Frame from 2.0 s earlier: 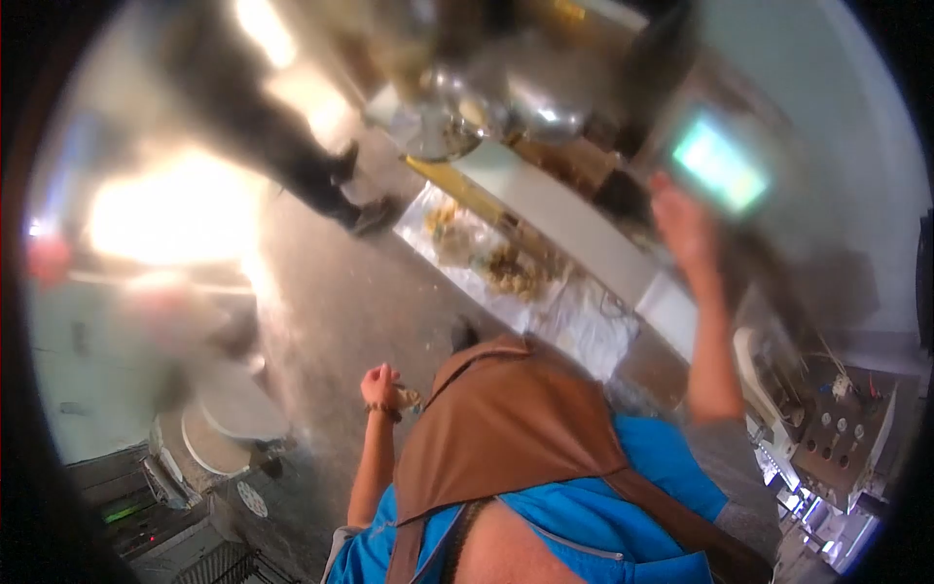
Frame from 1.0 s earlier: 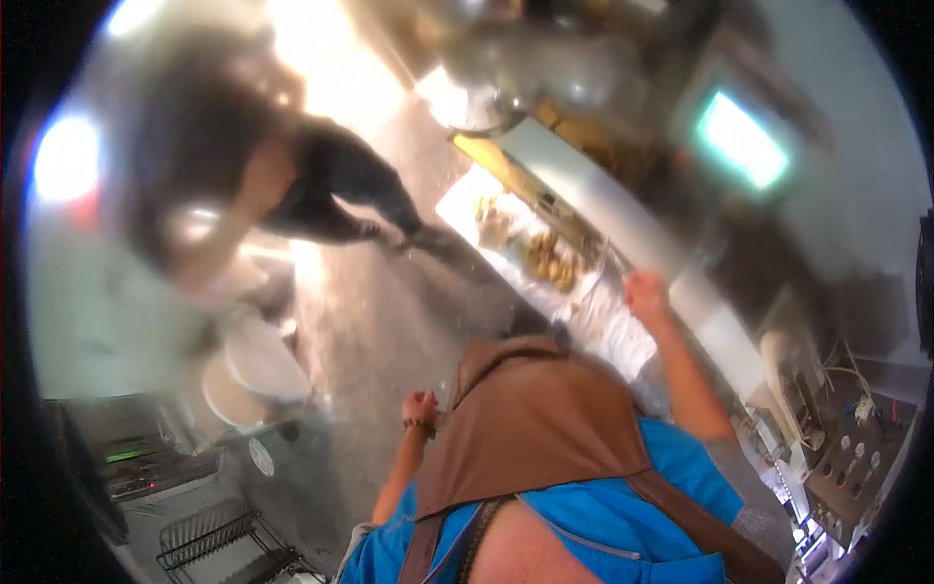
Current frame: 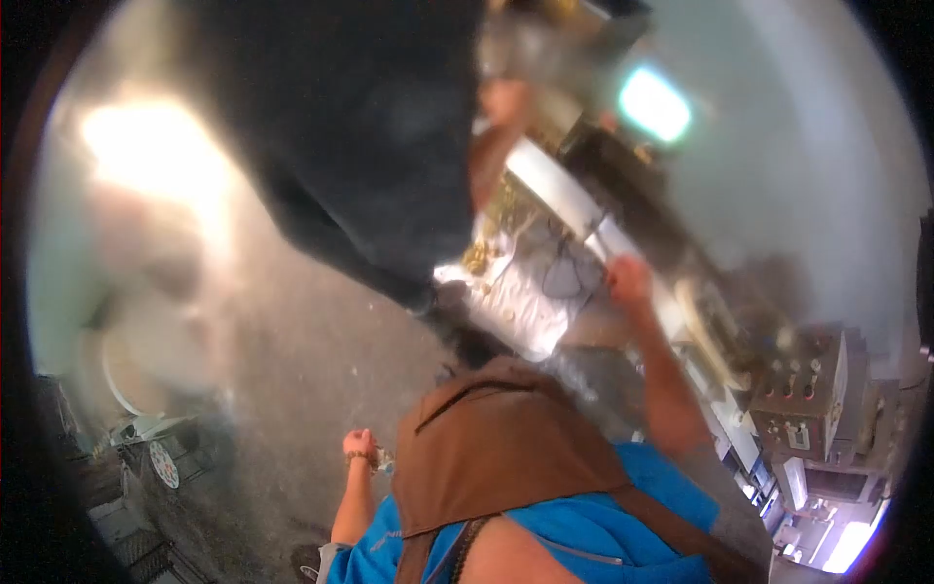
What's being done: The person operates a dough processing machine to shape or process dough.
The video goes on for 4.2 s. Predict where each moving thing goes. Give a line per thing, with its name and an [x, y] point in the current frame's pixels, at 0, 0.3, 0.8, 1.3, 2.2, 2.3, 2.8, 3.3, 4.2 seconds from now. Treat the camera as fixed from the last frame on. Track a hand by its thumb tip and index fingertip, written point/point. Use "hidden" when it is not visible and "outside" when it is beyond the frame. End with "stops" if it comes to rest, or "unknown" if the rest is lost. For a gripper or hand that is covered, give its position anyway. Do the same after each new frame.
silver wrench: [600, 244] [629, 132] [603, 96] [593, 224] [609, 289] [607, 288] [588, 288] hidden hidden
left hand: [365, 430]/[365, 434] [358, 429]/[360, 431] [426, 462]/[424, 466] [458, 482]/[458, 485] [394, 444]/[390, 447] [393, 439]/[387, 442] [433, 448]/[428, 451] [415, 469]/[414, 474] [314, 461]/[317, 459]
right hand: [610, 262]/[608, 272] [635, 153]/[637, 163] [610, 107]/[613, 110] [604, 237]/[606, 241] [609, 303]/[605, 309] [610, 302]/[606, 308] [596, 301]/[595, 305] [595, 340]/[597, 346] [522, 423]/[526, 419]

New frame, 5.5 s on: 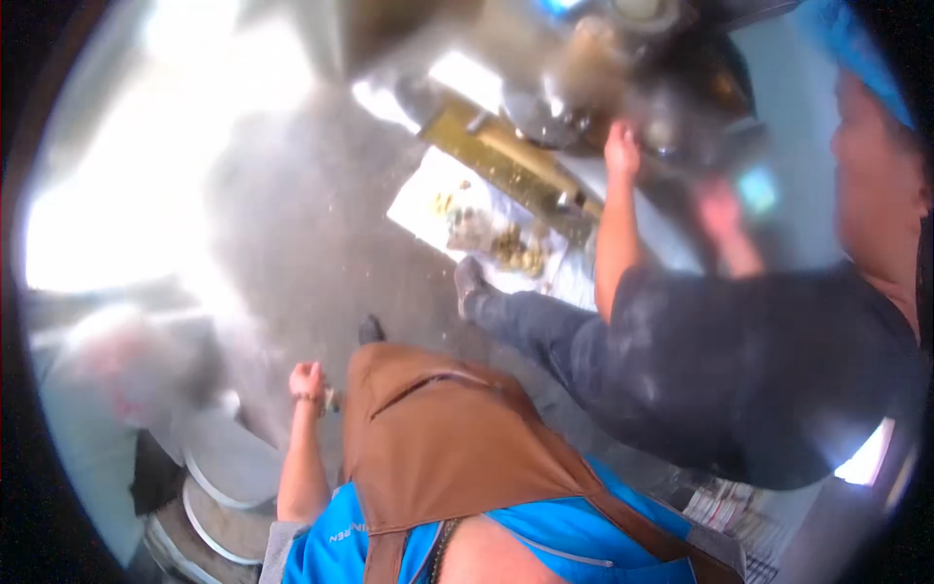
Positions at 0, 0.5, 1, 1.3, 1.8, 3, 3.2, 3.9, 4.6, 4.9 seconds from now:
silver wrench: hidden hidden [482, 323] [483, 285] [520, 222] [475, 221] [473, 223] [456, 234] [447, 236] [445, 235]
left hand: [316, 363]/[315, 366] [262, 311]/[265, 317] [304, 227]/[299, 228] [335, 164]/[332, 163] [332, 188]/[327, 191] [311, 199]/[306, 199] [313, 200]/[307, 202] [307, 213]/[303, 215] [307, 211]/[302, 215] [302, 206]/[297, 209]
right hand: [544, 391]/[546, 391] [494, 373]/[496, 376] [482, 338]/[483, 343] [479, 304]/[479, 312] [516, 244]/[515, 251] [471, 242]/[472, 248] [472, 242]/[470, 251] [454, 254]/[455, 260] [445, 255]/[444, 264] [441, 254]/[440, 261]

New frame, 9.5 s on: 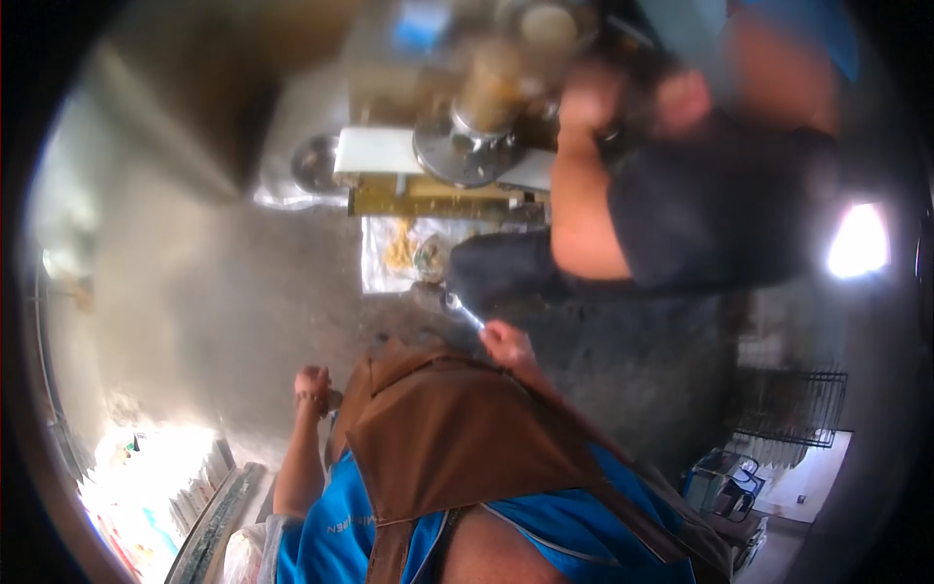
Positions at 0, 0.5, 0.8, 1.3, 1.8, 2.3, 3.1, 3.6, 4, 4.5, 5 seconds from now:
left hand: [325, 369]/[323, 371] [320, 369]/[319, 371] [318, 366]/[318, 370] [315, 366]/[312, 368] [319, 369]/[315, 371] [308, 367]/[304, 370] [325, 373]/[319, 375] [327, 377]/[321, 380] [333, 380]/[327, 382] stops
right hand: [483, 332]/[485, 333] [476, 332]/[479, 332] [476, 329]/[479, 329] [481, 318]/[483, 318] [475, 328]/[478, 327] [463, 330]/[466, 330] [482, 338]/[482, 337] stops

